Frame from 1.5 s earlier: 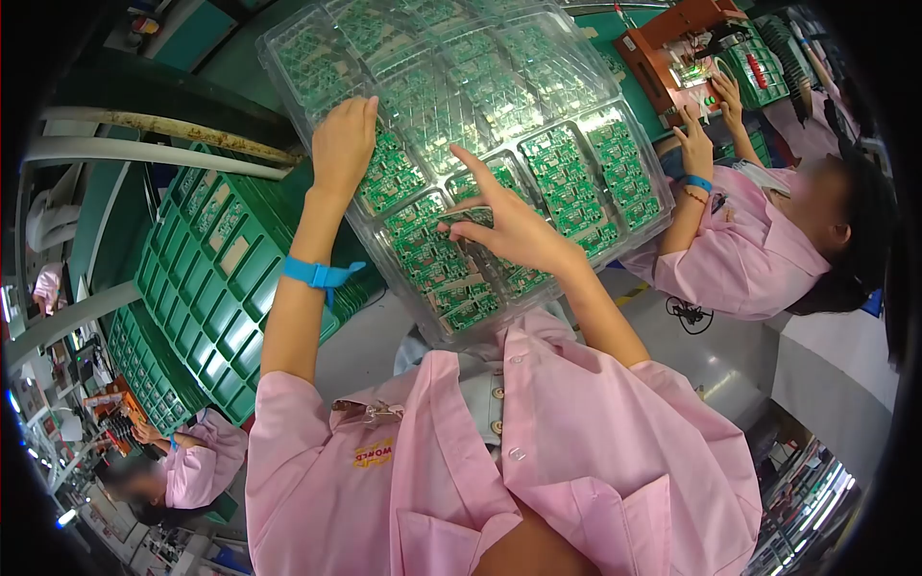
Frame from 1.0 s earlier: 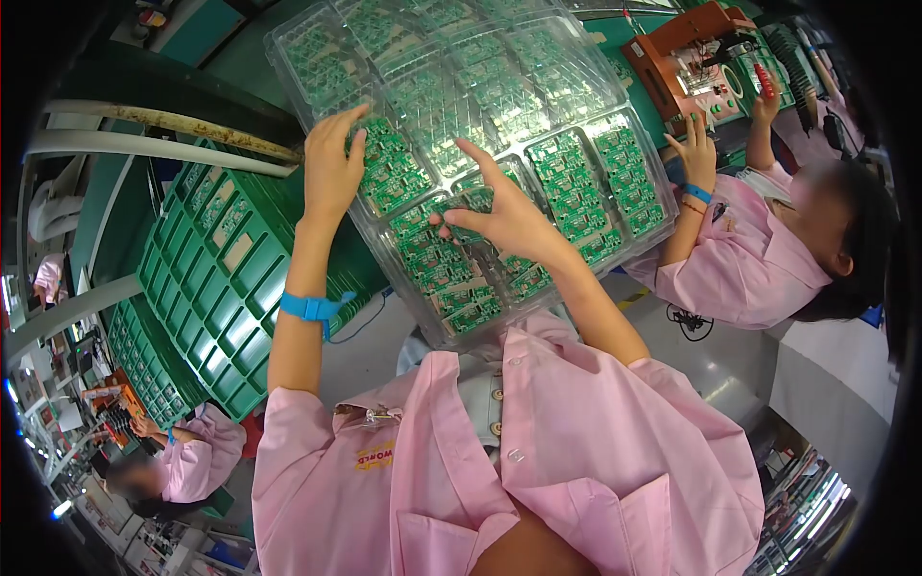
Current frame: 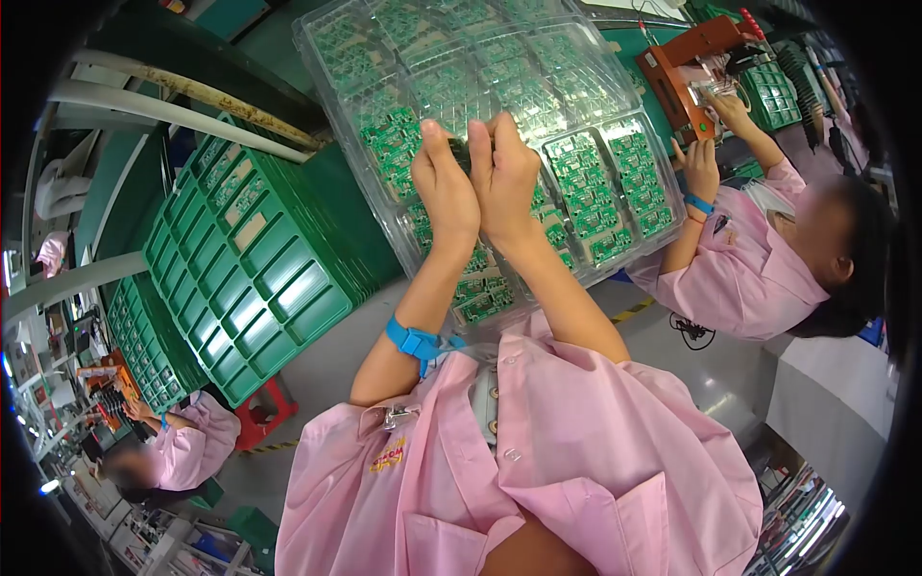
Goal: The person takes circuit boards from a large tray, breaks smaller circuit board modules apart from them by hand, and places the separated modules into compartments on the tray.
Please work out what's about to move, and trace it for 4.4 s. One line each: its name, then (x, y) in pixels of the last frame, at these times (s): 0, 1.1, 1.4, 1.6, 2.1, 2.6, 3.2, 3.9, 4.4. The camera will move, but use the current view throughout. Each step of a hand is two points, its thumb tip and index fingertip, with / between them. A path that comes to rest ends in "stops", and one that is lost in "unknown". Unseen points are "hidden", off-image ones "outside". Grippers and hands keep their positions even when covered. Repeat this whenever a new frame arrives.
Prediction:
small green circuit board piece: (458, 153) (476, 104) (404, 91) (392, 92) (374, 93) (374, 93) hidden hidden hidden
left hand: (430, 127)/(465, 157) (384, 100)/(379, 87) (398, 106)/(390, 77) (391, 112)/(388, 80) (355, 106)/(363, 87) (340, 143)/(345, 123) (666, 153)/(661, 146) (712, 147)/(709, 144) (678, 141)/(672, 134)
right hand: (475, 122)/(481, 149) (488, 72)/(480, 77) (423, 63)/(426, 62) (407, 62)/(413, 60) (560, 108)/(562, 90) unknown

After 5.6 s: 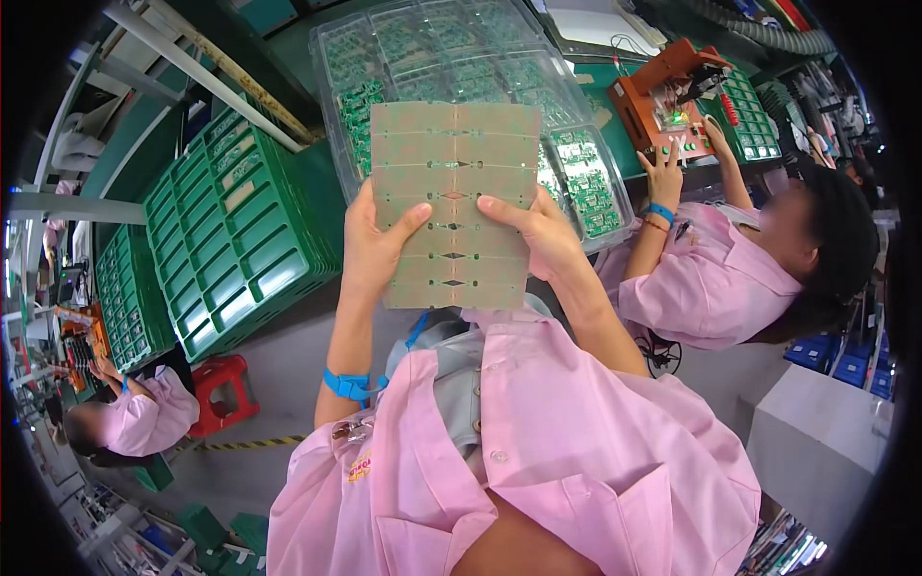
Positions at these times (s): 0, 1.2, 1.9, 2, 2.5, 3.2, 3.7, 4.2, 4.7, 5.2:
green circuit board panel with tan back: (454, 204) (411, 244) (494, 245) (500, 252) (509, 239) (503, 182) (497, 186) (533, 207) (509, 209) (413, 201)
small green circuit board module: hidden hidden hidden hidden (456, 116) (474, 121) (474, 121) (464, 135) (445, 144) (445, 144)
left hand: (427, 210)/(411, 180) (384, 202)/(431, 221) (446, 157)/(438, 174) (459, 170)/(446, 188) (455, 98)/(441, 117) (461, 109)/(459, 110) (443, 105)/(435, 126) (453, 124)/(456, 112) (338, 210)/(340, 189) (382, 170)/(383, 170)
right hand: (485, 203)/(478, 185) (415, 288)/(449, 203) (463, 216)/(466, 196) (467, 231)/(472, 213) (505, 221)/(503, 215) (523, 177)/(521, 164) (500, 177)/(505, 175) (535, 189)/(540, 191) (517, 179)/(522, 173) (396, 182)/(399, 164)

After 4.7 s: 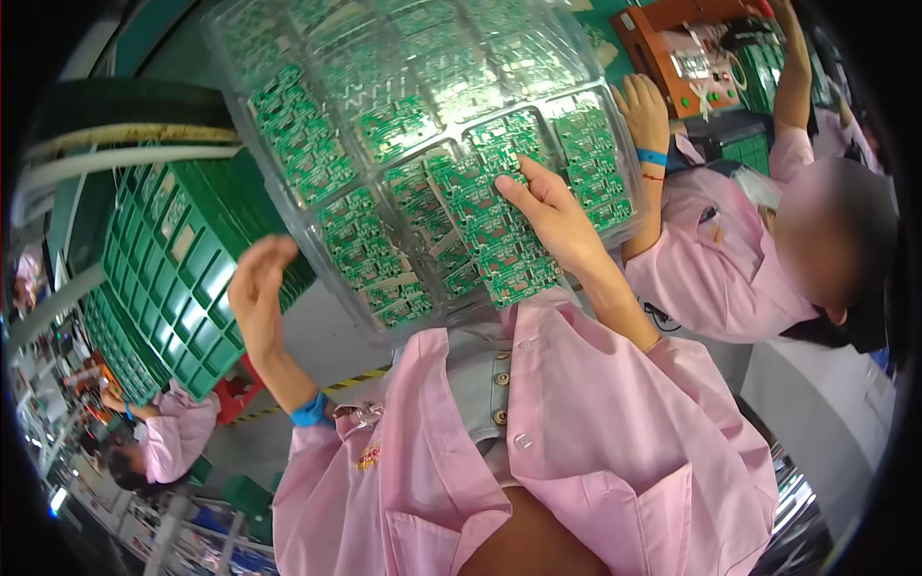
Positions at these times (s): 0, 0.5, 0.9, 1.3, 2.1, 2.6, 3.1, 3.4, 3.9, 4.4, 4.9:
green circuit board panel with tan back: (493, 228) (362, 274) (386, 246) (426, 243) (434, 192) (421, 190) (436, 186) (446, 185) (460, 161) (421, 150) (419, 162)
small green circuit board module: hidden hidden hidden (369, 75) (377, 106) stops
small green circuit board module: hidden hidden hidden hidden hidden hidden (373, 68) (378, 66) (369, 73) (355, 80) (355, 80)
left hand: (281, 273)/(276, 243) (312, 238)/(315, 230) (342, 168)/(332, 192) (374, 52)/(358, 62) (431, 118)/(428, 109) (409, 109)/(388, 130) (373, 52)/(362, 91) (382, 46)/(372, 47) (361, 60)/(365, 47) (417, 90)/(398, 103) (324, 21)/(322, 53)
right hand: (501, 190)/(508, 166) (333, 258)/(332, 219) (367, 233)/(383, 225) (424, 218)/(439, 222) (435, 154)/(445, 150) (410, 191)/(433, 179) (438, 175)/(464, 170) (450, 180)/(468, 178) (452, 155)/(469, 144) (406, 162)/(425, 136) (403, 170)/(413, 155)

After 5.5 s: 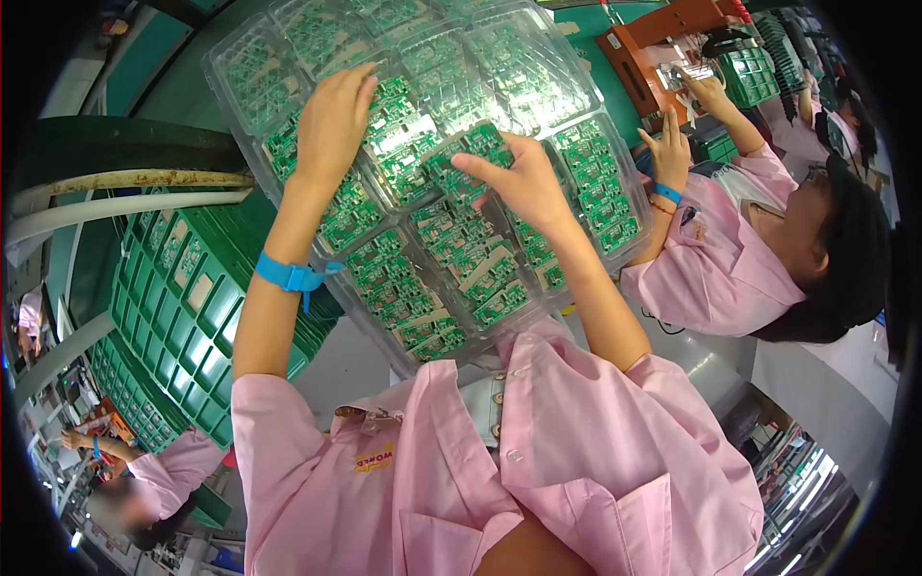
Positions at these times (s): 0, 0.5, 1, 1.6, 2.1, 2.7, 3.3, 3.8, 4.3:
green circuit board panel with tan back: (470, 161) (448, 141) (506, 170) (490, 121) (503, 115) hidden hidden hidden hidden
left hand: (385, 84)/(372, 81) (450, 110)/(427, 127) (479, 135)/(470, 164) (383, 67)/(377, 60) (370, 87)/(382, 67) (215, 234)/(213, 212) (225, 340)/(228, 332) (270, 355)/(258, 355) (299, 415)/(283, 417)
right hand: (457, 167)/(461, 161) (456, 130)/(454, 157) (546, 127)/(509, 152) (510, 88)/(509, 85) (501, 104)/(503, 100) (483, 125)/(490, 118) unknown

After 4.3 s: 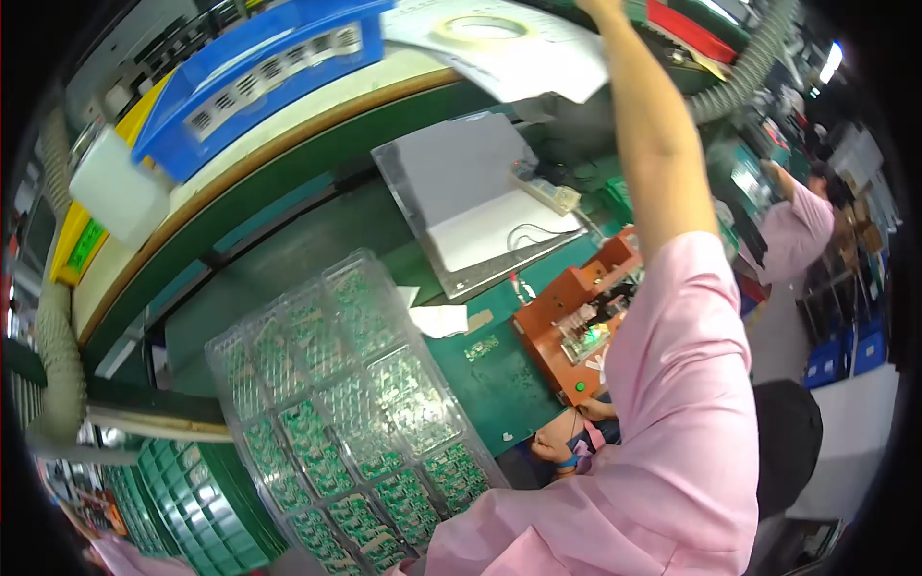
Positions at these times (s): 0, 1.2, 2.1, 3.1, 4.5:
green circuit board panel with tan back: hidden outside (408, 551) (450, 534) (554, 464)
left hand: outside outside (403, 564)/(381, 541) (409, 535)/(433, 512) (506, 352)/(487, 358)
right hand: outside outside (420, 559)/(432, 528) (455, 559)/(473, 516) (557, 446)/(561, 439)

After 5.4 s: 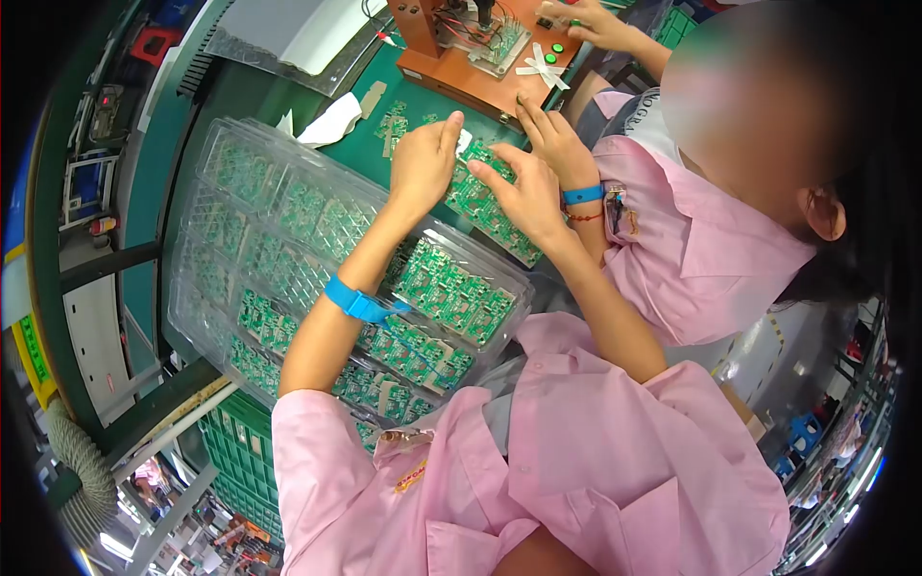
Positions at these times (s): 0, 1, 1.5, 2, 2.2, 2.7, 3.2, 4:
green circuit board panel with tan back: (494, 204) (514, 223) (523, 220) (542, 233) (536, 222) (466, 302) (427, 333) (378, 319)
small green circuit board module: hidden hidden (454, 160) (439, 176) (437, 174) (430, 169) stops
small green circuit board module: hidden hidden hidden hidden hidden hidden (289, 285) (325, 283)
left hand: (460, 123)/(441, 154) (487, 155)/(467, 181) (458, 128)/(449, 172) (439, 141)/(423, 155) (482, 143)/(473, 158) (425, 216)/(417, 253) (274, 283)/(289, 305) (300, 306)/(295, 295)
right hand: (472, 169)/(491, 159) (491, 199)/(511, 184) (508, 203)/(524, 191) (529, 209)/(547, 209) (519, 200)/(540, 194) (461, 281)/(481, 257) (403, 332)/(418, 307) (370, 316)/(366, 289)

